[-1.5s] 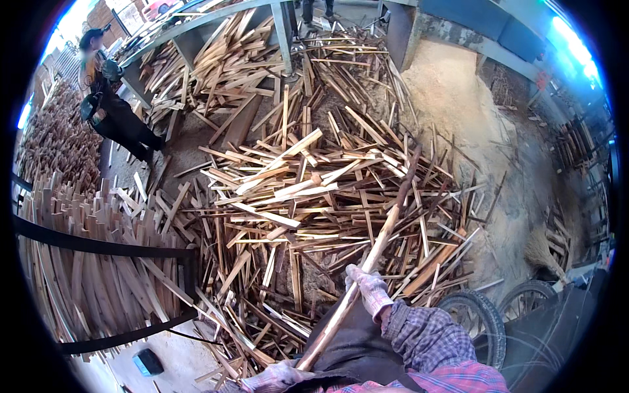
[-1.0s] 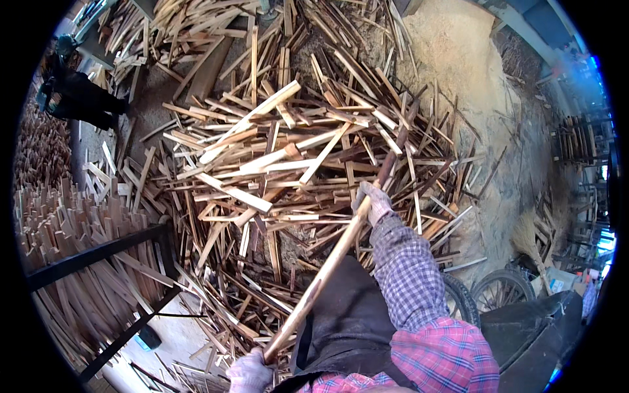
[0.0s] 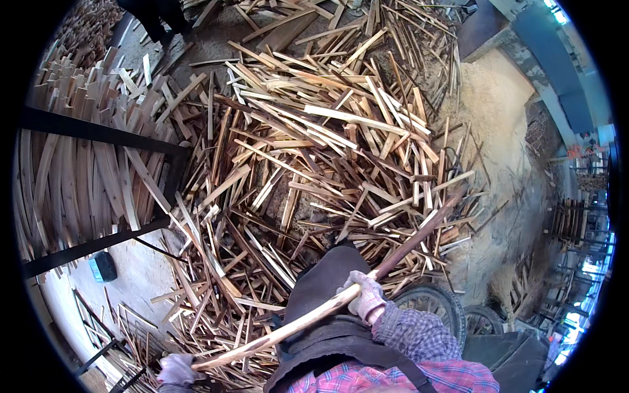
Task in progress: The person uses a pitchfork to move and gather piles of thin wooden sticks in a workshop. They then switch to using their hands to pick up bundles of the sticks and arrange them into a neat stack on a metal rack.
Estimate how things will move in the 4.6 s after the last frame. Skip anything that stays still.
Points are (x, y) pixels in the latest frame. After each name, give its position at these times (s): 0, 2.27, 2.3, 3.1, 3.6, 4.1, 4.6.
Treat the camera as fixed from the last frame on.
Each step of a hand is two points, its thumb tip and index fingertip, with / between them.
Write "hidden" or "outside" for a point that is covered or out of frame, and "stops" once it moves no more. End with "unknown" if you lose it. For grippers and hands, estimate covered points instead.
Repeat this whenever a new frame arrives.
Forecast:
wooden-handled pitchfork: (352, 292) (334, 288) (334, 290) (337, 298) (332, 295) (300, 360) (298, 372)
left hand: (206, 377)/(192, 365) (296, 390)/(289, 392) (296, 390)/(288, 391) (294, 392)/(292, 390) (289, 374)/(288, 370) outside outside
right hand: (355, 275)/(354, 280) (354, 201)/(357, 210) (355, 199)/(358, 207) (353, 233)/(358, 239) (357, 206)/(363, 213) (290, 286)/(294, 289) (284, 230)/(294, 238)

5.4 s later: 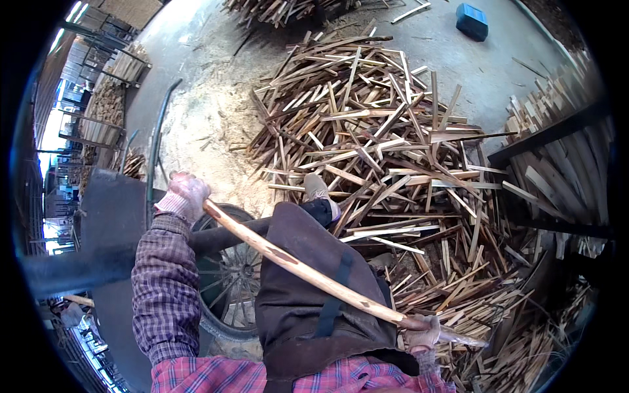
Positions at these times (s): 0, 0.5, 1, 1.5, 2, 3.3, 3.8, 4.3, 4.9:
wooden-handled pitchfork: (359, 301) (296, 222) (281, 161) (290, 164) (281, 100) (230, 45) (221, 36) (225, 25) (211, 9)
left hand: (197, 202)/(198, 197) (123, 98)/(124, 94) (104, 83)/(99, 81) (90, 103)/(86, 94) (135, 44)/(135, 50) (175, 31)/(177, 32) (180, 2)/(181, 2) outside outside
right hand: (437, 315)/(430, 321) (394, 178)/(379, 188) (383, 122)/(379, 126) (380, 125)/(371, 127) (322, 86)/(317, 99) (240, 16)/(235, 20) (224, 16)/(220, 17) (220, 3)/(219, 4) (210, 8)/(209, 7)

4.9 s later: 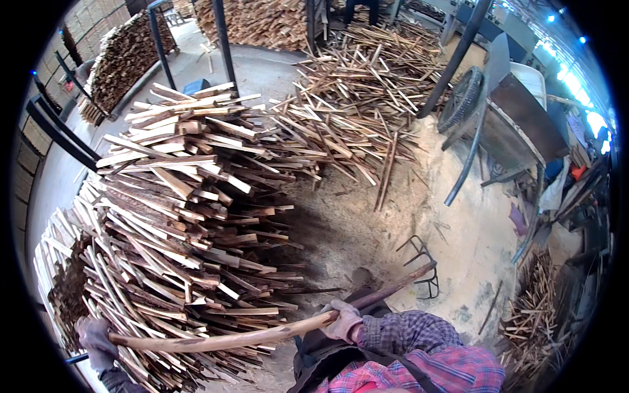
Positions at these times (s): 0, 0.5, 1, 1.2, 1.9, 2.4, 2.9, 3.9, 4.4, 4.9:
wooden-handled pitchfork: (319, 321) (398, 284) (448, 200) (474, 177) (462, 190) stops
large bundle of wooden sticks: hidden hidden hidden hidden hidden hidden hidden (316, 147) (320, 141) (322, 159)
bunch of long brown and pale sticks: (386, 172) (386, 172) (386, 172) (386, 172) (386, 172) (386, 172) (386, 172) (379, 140) (346, 151) (355, 152)
left hand: (114, 343)/(105, 333) (228, 278)/(222, 270) (403, 145)/(401, 146) (455, 133)/(451, 132) (368, 220)/(357, 226) (346, 291)/(338, 295) (337, 152)/(320, 153) (328, 157)/(327, 160) (340, 143)/(329, 147) (338, 170)/(328, 168)
right hand: (329, 304)/(328, 308) (448, 258)/(442, 261) (486, 192)/(482, 195) (484, 168)/(481, 170) (433, 242)/(441, 243) (423, 234)/(427, 240) (386, 192)/(404, 187) (375, 165)/(381, 156) (362, 176)/(365, 167) (374, 179)/(379, 168)

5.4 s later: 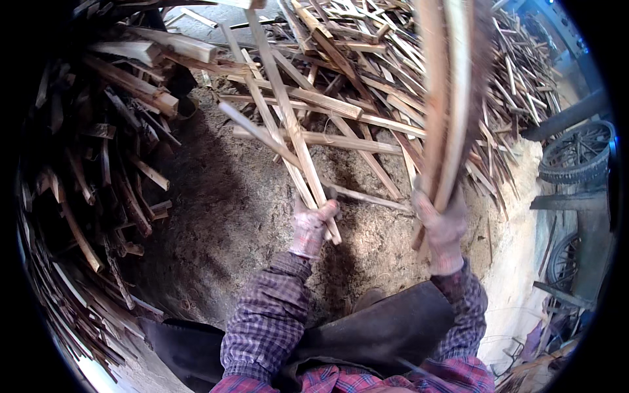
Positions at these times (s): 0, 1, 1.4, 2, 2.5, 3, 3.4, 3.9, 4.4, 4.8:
large bundle of wooden sticks: (285, 138) (290, 164) (290, 175) (296, 129) (281, 164) (288, 185) (288, 193) (290, 190) (287, 188) (294, 193)
bunch of long brown and pale sticks: (447, 108) (319, 94) (333, 102) (331, 128) (311, 179) (308, 191) (312, 200) (316, 195) hidden hidden
dark bark-covered stick: hidden hidden hidden hidden (416, 111) (416, 111) (416, 111) (416, 111) (395, 103) (434, 127)
left hand: (331, 203)/(323, 191) (328, 201)/(327, 196) (341, 218)/(344, 219) (333, 160)/(337, 158) (299, 195)/(309, 189) (307, 204)/(312, 203) (303, 204)/(308, 201) (305, 202)/(309, 201) (302, 205)/(305, 202) (299, 210)/(303, 206)
right hand: (416, 192)/(431, 166) (376, 136)/(371, 96) (389, 149)/(389, 111) (370, 170)/(382, 149) (341, 226)/(352, 200) (365, 266)/(350, 233) (355, 304)/(337, 252) (420, 89)/(454, 72) (407, 115)/(423, 117) (482, 162)/(491, 157)

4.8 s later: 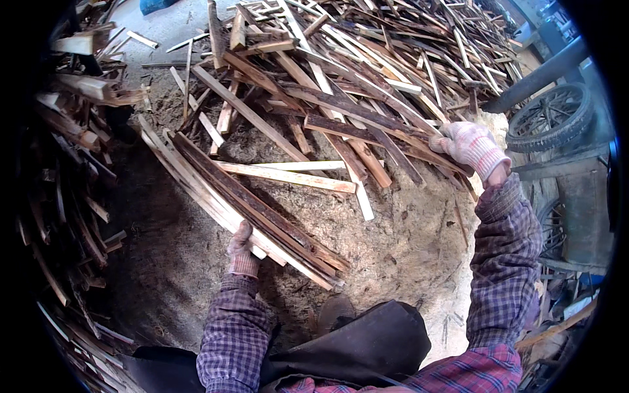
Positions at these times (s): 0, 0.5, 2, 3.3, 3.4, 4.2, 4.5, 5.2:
large bundle of wooden sticks: (238, 206) (232, 212) (232, 213) (242, 197) (240, 197) (229, 185) (231, 188) (220, 215)
dark bark-covered stick: (364, 113) (329, 116) hidden hidden hidden hidden hidden hidden
thin pale wooden stick: (310, 54) (338, 94) (256, 197) (259, 194) (257, 195) hidden hidden hidden
long pale wooden slat: hidden hidden hidden hidden hidden (305, 74) (325, 85) (288, 118)
left hand: (244, 224)/(250, 219) (240, 225)/(245, 219) (239, 224)/(246, 219) (253, 211)/(253, 209) (252, 211)/(251, 209) (235, 200)/(244, 196) (238, 196)/(254, 192) (215, 222)/(226, 216)
right hand: (431, 142)/(443, 136) (366, 158)/(383, 120) (321, 225)/(331, 193) (339, 115)/(361, 83) (337, 115)/(360, 84) (341, 136)/(352, 115) (340, 148)/(366, 118) (315, 193)/(340, 170)

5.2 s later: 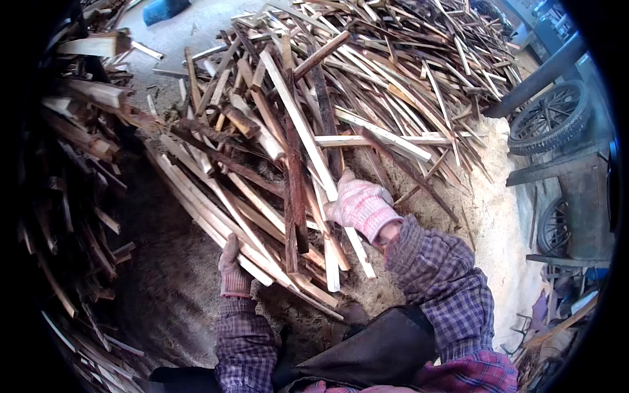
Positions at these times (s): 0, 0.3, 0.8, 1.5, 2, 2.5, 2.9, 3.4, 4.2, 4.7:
large bundle of wooden sticks: (234, 224) (239, 217) (235, 218) (235, 221) (241, 214) (231, 217) (235, 219) (241, 222) (240, 213) (244, 217)
long pale wooden slat: (303, 128) (306, 126) (454, 124) (470, 98) hidden hidden hidden hidden hidden hidden
small bunch of pale slats: (383, 136) (383, 136) (383, 136) (383, 136) (343, 102) (347, 129) (399, 168) (433, 206) (253, 189) (276, 207)
left hand: (230, 231)/(240, 225) (240, 229)/(250, 225) (234, 232)/(243, 227) (226, 234)/(231, 231) (242, 226)/(250, 221) (240, 230)/(246, 223) (241, 231)/(248, 227) (241, 233)/(247, 228) (233, 222)/(248, 215) (231, 214)/(247, 209)
right hand: (330, 202)/(354, 178) (336, 196)/(359, 166) (437, 207)/(455, 170) (433, 139)/(444, 124) (393, 146)/(397, 134) (383, 190)/(395, 168) (427, 231)/(438, 205) (451, 290)/(460, 272) (288, 242)/(305, 206) (402, 235)/(409, 205)

